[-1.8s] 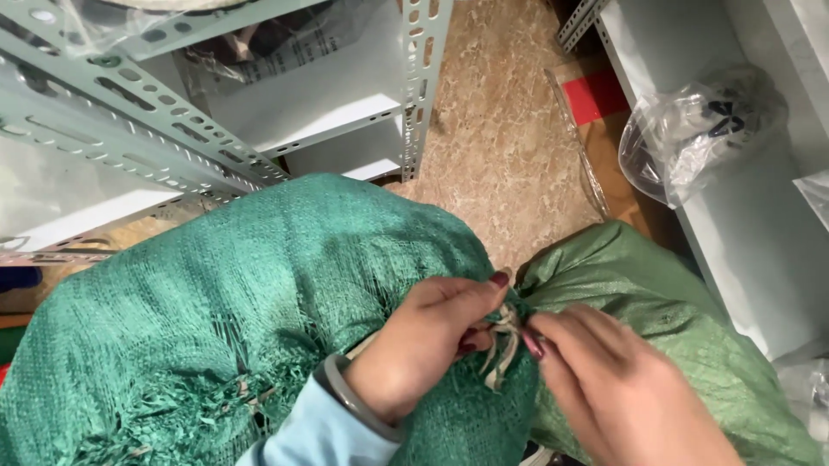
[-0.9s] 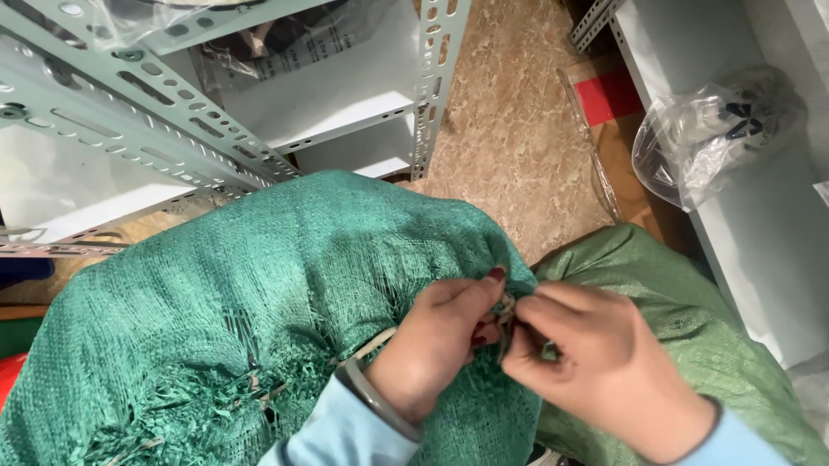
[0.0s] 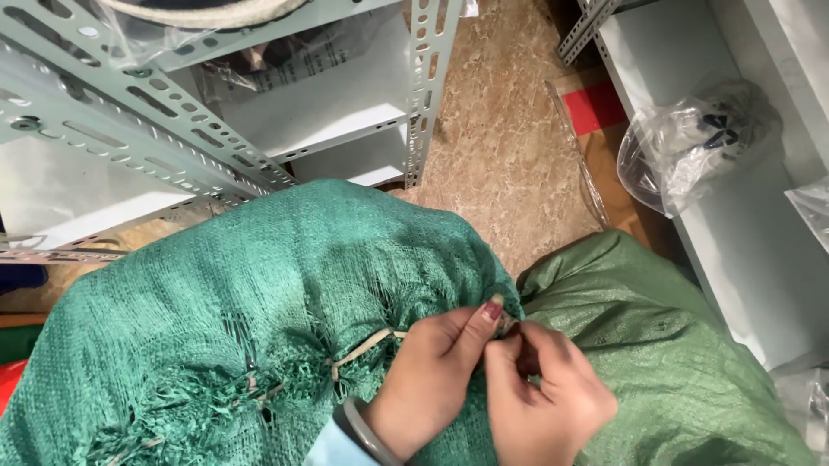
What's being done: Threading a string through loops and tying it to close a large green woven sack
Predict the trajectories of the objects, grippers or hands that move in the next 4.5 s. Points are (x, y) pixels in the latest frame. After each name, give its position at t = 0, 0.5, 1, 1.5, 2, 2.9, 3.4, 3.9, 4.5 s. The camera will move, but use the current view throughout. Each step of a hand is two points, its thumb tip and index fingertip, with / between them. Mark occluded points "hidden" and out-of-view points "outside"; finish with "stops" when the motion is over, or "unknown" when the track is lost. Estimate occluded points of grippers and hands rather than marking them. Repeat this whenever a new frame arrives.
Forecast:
beige string: (506, 324) (501, 332) (503, 338) (508, 318) (510, 332) (496, 325) (505, 308) (479, 303) (482, 311)
left hand: (499, 311)/(494, 353) (485, 303)/(462, 359) (494, 306)/(462, 357) (497, 305)/(487, 362) (495, 306)/(479, 364) (497, 297)/(480, 323) (485, 294)/(478, 336) (467, 288)/(462, 322) (457, 292)/(433, 331)
right hand: (521, 331)/(513, 328) (537, 362)/(528, 325) (522, 361)/(523, 342) (528, 320)/(529, 315) (538, 348)/(526, 308) (517, 344)/(500, 320) (529, 314)/(527, 315) (659, 293)/(647, 279) (503, 349)/(537, 321)

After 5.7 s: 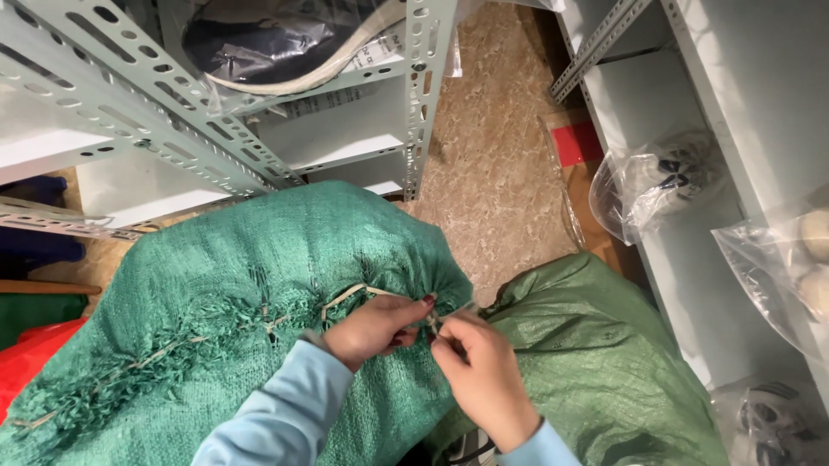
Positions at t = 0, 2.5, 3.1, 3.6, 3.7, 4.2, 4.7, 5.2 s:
beige string: (437, 318) (424, 313) (386, 293) (467, 280) (466, 275) (469, 295) (480, 312) (472, 320)
left hand: (432, 301)/(417, 328) (440, 365)/(444, 345) (467, 339)/(473, 315) (447, 259)/(453, 261) (450, 251)/(456, 253) (451, 297)/(448, 290) (468, 329)/(470, 333) (461, 334)/(457, 310)
right hand: (437, 344)/(449, 360) (473, 379)/(453, 389) (494, 332)/(476, 338) (503, 297)/(511, 323) (499, 299)/(513, 316) (501, 313)/(505, 336) (510, 325)/(501, 332) (497, 333)/(477, 339)

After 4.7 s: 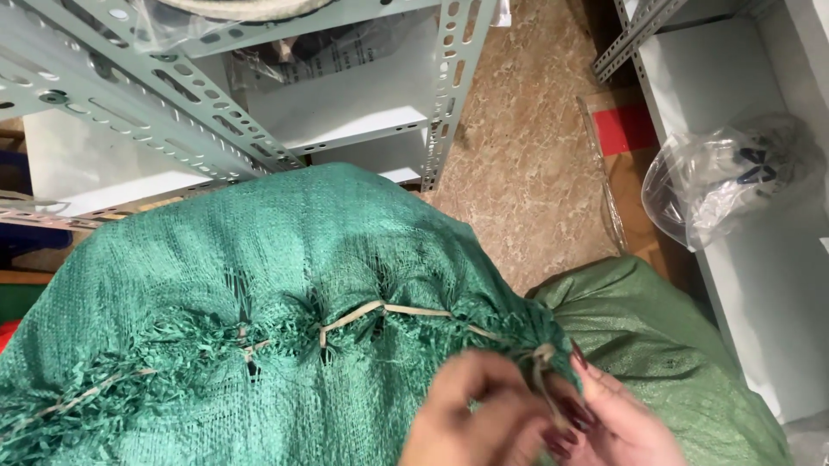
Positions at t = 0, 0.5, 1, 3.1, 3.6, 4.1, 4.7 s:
beige string: (539, 355) (528, 366) (530, 367) (503, 416) (501, 412) (498, 407) (477, 385)
left hand: (541, 402)/(540, 404) (516, 391)/(511, 356) (508, 385)/(500, 367) unknown
right hand: (571, 365)/(558, 373) (562, 384)/(530, 388) (571, 377)/(571, 412) (561, 430)/(544, 421) (557, 434)/(533, 407) (534, 462)/(500, 427) (488, 441)/(491, 416)

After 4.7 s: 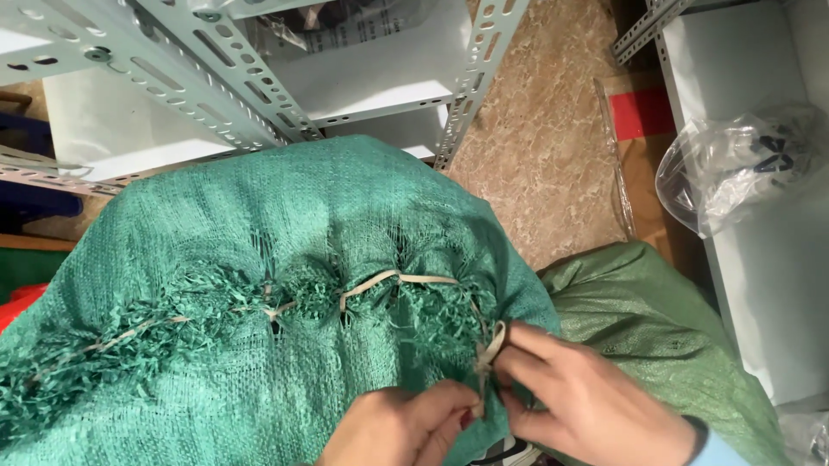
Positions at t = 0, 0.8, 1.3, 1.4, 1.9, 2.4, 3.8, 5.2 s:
beige string: (487, 352) (503, 323) (507, 314) (506, 300) (508, 312) (518, 302) (557, 314) (544, 366)
left hand: (464, 416)/(472, 403) (495, 357)/(479, 361) (511, 340)/(514, 343) (510, 328)/(501, 338) (508, 345)/(493, 356) (518, 341)/(526, 339) (537, 366)/(519, 343) (532, 401)/(516, 388)
right hand: (496, 404)/(500, 381) (504, 337)/(516, 311) (541, 334)/(533, 306) (541, 319)/(530, 289) (530, 325)/(530, 303) (535, 313)/(535, 299) (576, 325)/(578, 312) (569, 353)/(573, 336)

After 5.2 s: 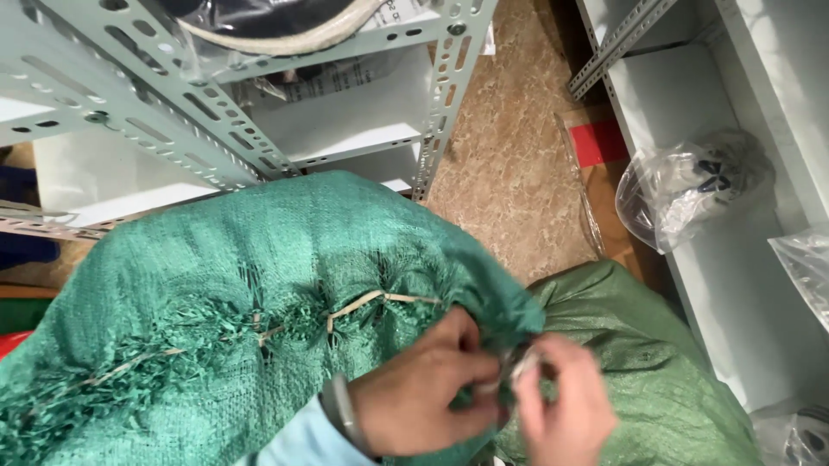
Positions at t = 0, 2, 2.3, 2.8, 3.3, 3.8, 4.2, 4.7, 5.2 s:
beige string: (512, 369) hidden (451, 347) (468, 348) (468, 348) (478, 347) (473, 355) (473, 358) (479, 338)
right hand: (534, 357)/(537, 342) (472, 363)/(479, 327) (465, 388)/(479, 349) (483, 385)/(502, 362) (486, 388)/(495, 372) (491, 376)/(494, 360) (487, 389)/(497, 380) (500, 388)/(500, 373) (511, 356)/(500, 338)

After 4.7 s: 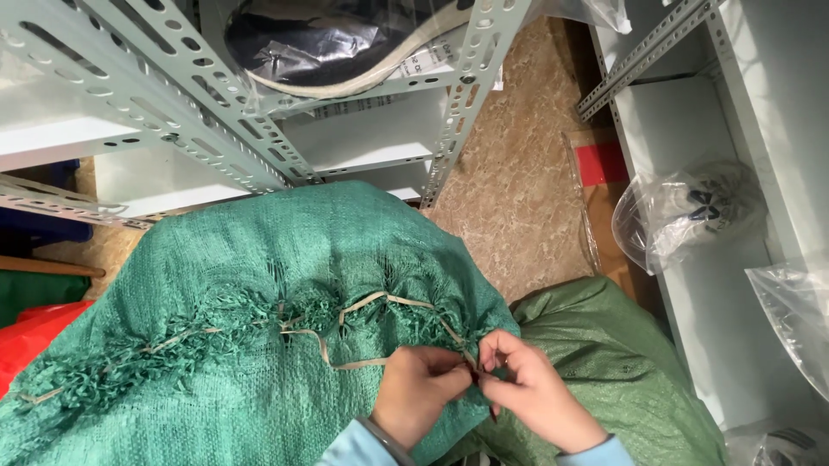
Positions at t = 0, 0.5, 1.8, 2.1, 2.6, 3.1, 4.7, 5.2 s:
beige string: (465, 355) (471, 338) (489, 312) (485, 319) (483, 338) (480, 344) (477, 345) (453, 340)
left hand: (463, 373)/(466, 378) (472, 355)/(478, 348) (489, 350)/(473, 327) (474, 346)/(477, 341) (475, 349)/(483, 355) (471, 358)/(480, 374) (478, 366)/(481, 379) (444, 382)/(437, 369)
right hand: (486, 383)/(487, 369) (497, 355)/(489, 339) (509, 324)/(513, 302) (502, 335)/(503, 319) (515, 359)/(507, 355) (514, 346)/(523, 362) unknown

